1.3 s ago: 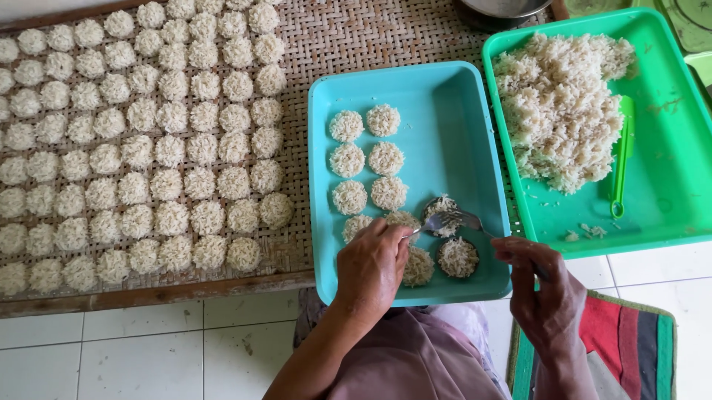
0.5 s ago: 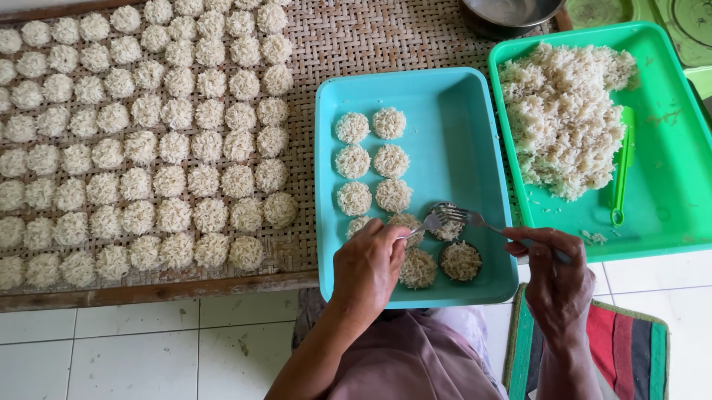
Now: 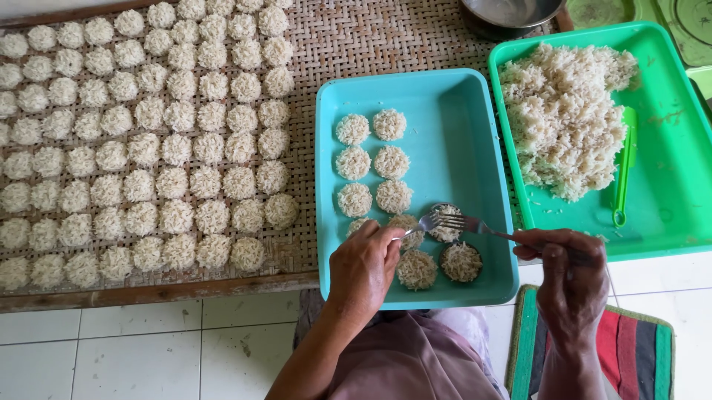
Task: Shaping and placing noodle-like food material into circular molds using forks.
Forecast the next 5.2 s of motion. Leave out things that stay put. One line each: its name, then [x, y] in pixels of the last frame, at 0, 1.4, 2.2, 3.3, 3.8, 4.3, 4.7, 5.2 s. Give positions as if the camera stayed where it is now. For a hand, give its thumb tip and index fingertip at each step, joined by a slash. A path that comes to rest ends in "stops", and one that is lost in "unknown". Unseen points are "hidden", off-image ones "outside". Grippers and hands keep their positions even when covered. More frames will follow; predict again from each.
small silver fork: [413, 230] [413, 227] [406, 237] [415, 230] [420, 231] [406, 223] [392, 225] [391, 228]
long metal fork: [506, 237] [497, 228] [504, 225] [519, 229] [514, 232] [508, 219] [503, 224] [491, 227]
left hand: [394, 245]/[395, 235] [395, 242]/[397, 231] [388, 250]/[391, 242] [398, 243]/[400, 232] [402, 243]/[407, 230] [388, 240]/[389, 229] [377, 240]/[378, 228] [376, 242]/[377, 231]
right hand: [549, 242]/[551, 236] [527, 238]/[524, 233] [541, 222]/[543, 222] [555, 236]/[557, 232] [551, 242]/[557, 238] [541, 219]/[547, 215] [539, 225]/[541, 222] [520, 230]/[516, 224]

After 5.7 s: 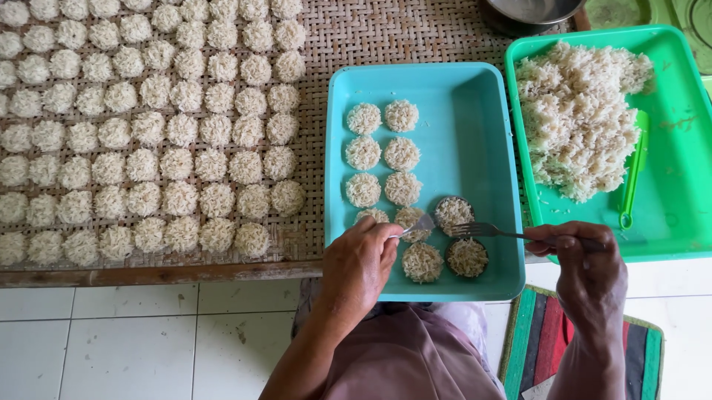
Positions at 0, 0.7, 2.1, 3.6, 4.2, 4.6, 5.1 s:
small silver fork: [408, 230] [423, 232] [424, 235] [423, 220] [421, 221] [431, 232] [497, 202]
long metal fork: [518, 236] [517, 231] [514, 234] [518, 225] [517, 226] [535, 253] [677, 204]
left hand: [393, 243]/[394, 232] [404, 243]/[406, 236] [403, 248]/[407, 239] [404, 234]/[407, 224] [402, 235]/[406, 224] [411, 245]/[414, 234] [476, 215]/[481, 202]
right hand: [562, 236]/[563, 232] [565, 235]/[565, 230] [548, 245]/[551, 236] [549, 235]/[554, 230] [549, 230]/[553, 226] [586, 263]/[586, 249] outside

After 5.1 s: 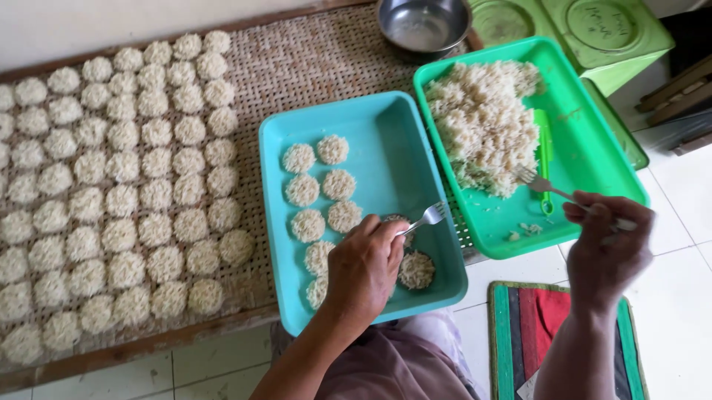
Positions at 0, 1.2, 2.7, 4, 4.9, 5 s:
small silver fork: [416, 224] [458, 183] [363, 253] [369, 251] [361, 249] [359, 251]
long metal fork: [567, 197] [553, 200] [458, 245] [457, 247] [464, 237] [455, 238]
left hand: [400, 240]/[402, 227] [440, 198]/[444, 184] [346, 272]/[348, 260] [355, 269]/[356, 253] [346, 264]/[347, 254] [345, 266]/[347, 257]
right hand: [601, 202]/[611, 203] [593, 214]/[600, 209] [488, 254]/[490, 247] [490, 248]/[494, 244] [507, 238]/[509, 233] [492, 237]/[493, 232]

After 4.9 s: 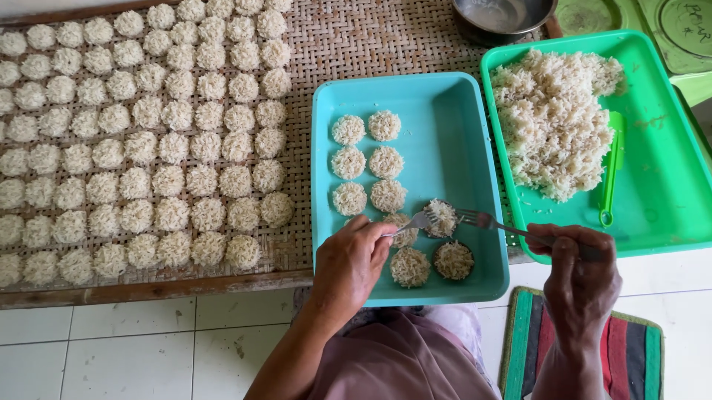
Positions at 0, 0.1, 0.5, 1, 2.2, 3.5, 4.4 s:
long metal fork: [515, 231] [505, 230] [503, 225] [506, 229] [489, 215] [495, 224] [479, 235]
right hand: [565, 238]/[567, 233] [548, 235]/[550, 230] [542, 230]/[543, 227] [549, 239]/[554, 231] [518, 220]/[524, 216] [527, 233]/[528, 229] [505, 240]/[504, 232]

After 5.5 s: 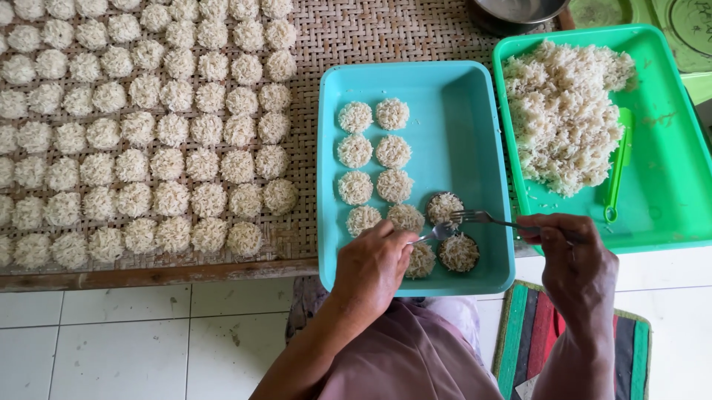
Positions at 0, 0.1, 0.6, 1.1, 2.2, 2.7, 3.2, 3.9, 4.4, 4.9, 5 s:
small silver fork: [426, 237] [425, 235] [437, 224] [544, 160] [455, 249] [431, 254] [436, 257] [427, 258] [428, 265] stops
long metal fork: [513, 224] [518, 225] [636, 210] [661, 184] [561, 260] [525, 267] [538, 264] [528, 262] [541, 266] [533, 255] [536, 253]
clump of sticky rice: hidden hidden hidden hidden [494, 239] [467, 246] stops
left hand: [406, 247]/[409, 238] [404, 246]/[410, 235] [418, 238]/[422, 226] [518, 172]/[525, 168] [432, 257]/[438, 247] [411, 265]/[414, 254] [413, 267]/[422, 254] [407, 270]/[413, 258] [406, 274]/[412, 262] stops
right hand: [547, 229]/[543, 224] [560, 228]/[560, 225] [686, 228]/[694, 225] [685, 192]/[693, 190] [624, 282]/[617, 268] [549, 280]/[555, 266] [587, 277]/[583, 266] [567, 269]/[570, 262] [579, 276]/[586, 271] [571, 268]/[573, 260] [571, 263]/[576, 256]

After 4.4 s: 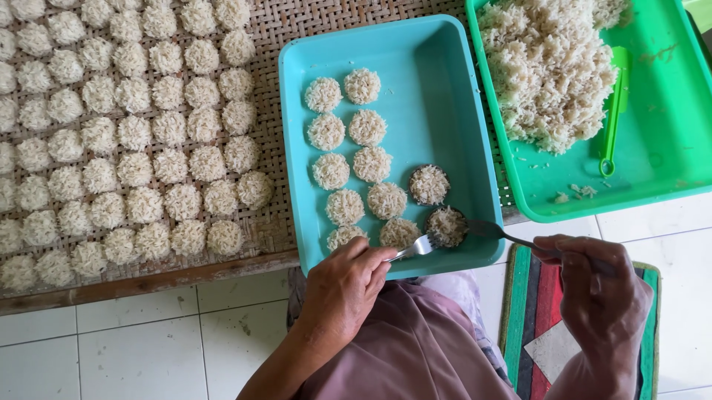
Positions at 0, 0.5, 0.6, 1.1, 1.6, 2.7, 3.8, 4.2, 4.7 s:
small silver fork: [405, 252] [406, 253] [405, 253] [405, 249] [405, 249] [416, 241] [408, 240] [406, 245] [409, 239]
long metal fork: [524, 242] [515, 231] [517, 229] [591, 185] [601, 147] [517, 226] stops
left hand: [384, 264]/[388, 251] [385, 264]/[390, 253] [384, 264]/[389, 253] [383, 262]/[388, 250] [383, 264]/[388, 251] [396, 255]/[399, 243] [386, 256]/[390, 243] [384, 260]/[388, 247] [390, 256]/[393, 243]
right hand: [564, 249]/[571, 244] [555, 241]/[557, 233] [555, 236]/[560, 229] [666, 209]/[672, 208] [645, 156]/[649, 149] [554, 228]/[551, 219] [565, 237]/[569, 228] [556, 232]/[560, 223] [554, 236]/[560, 227]

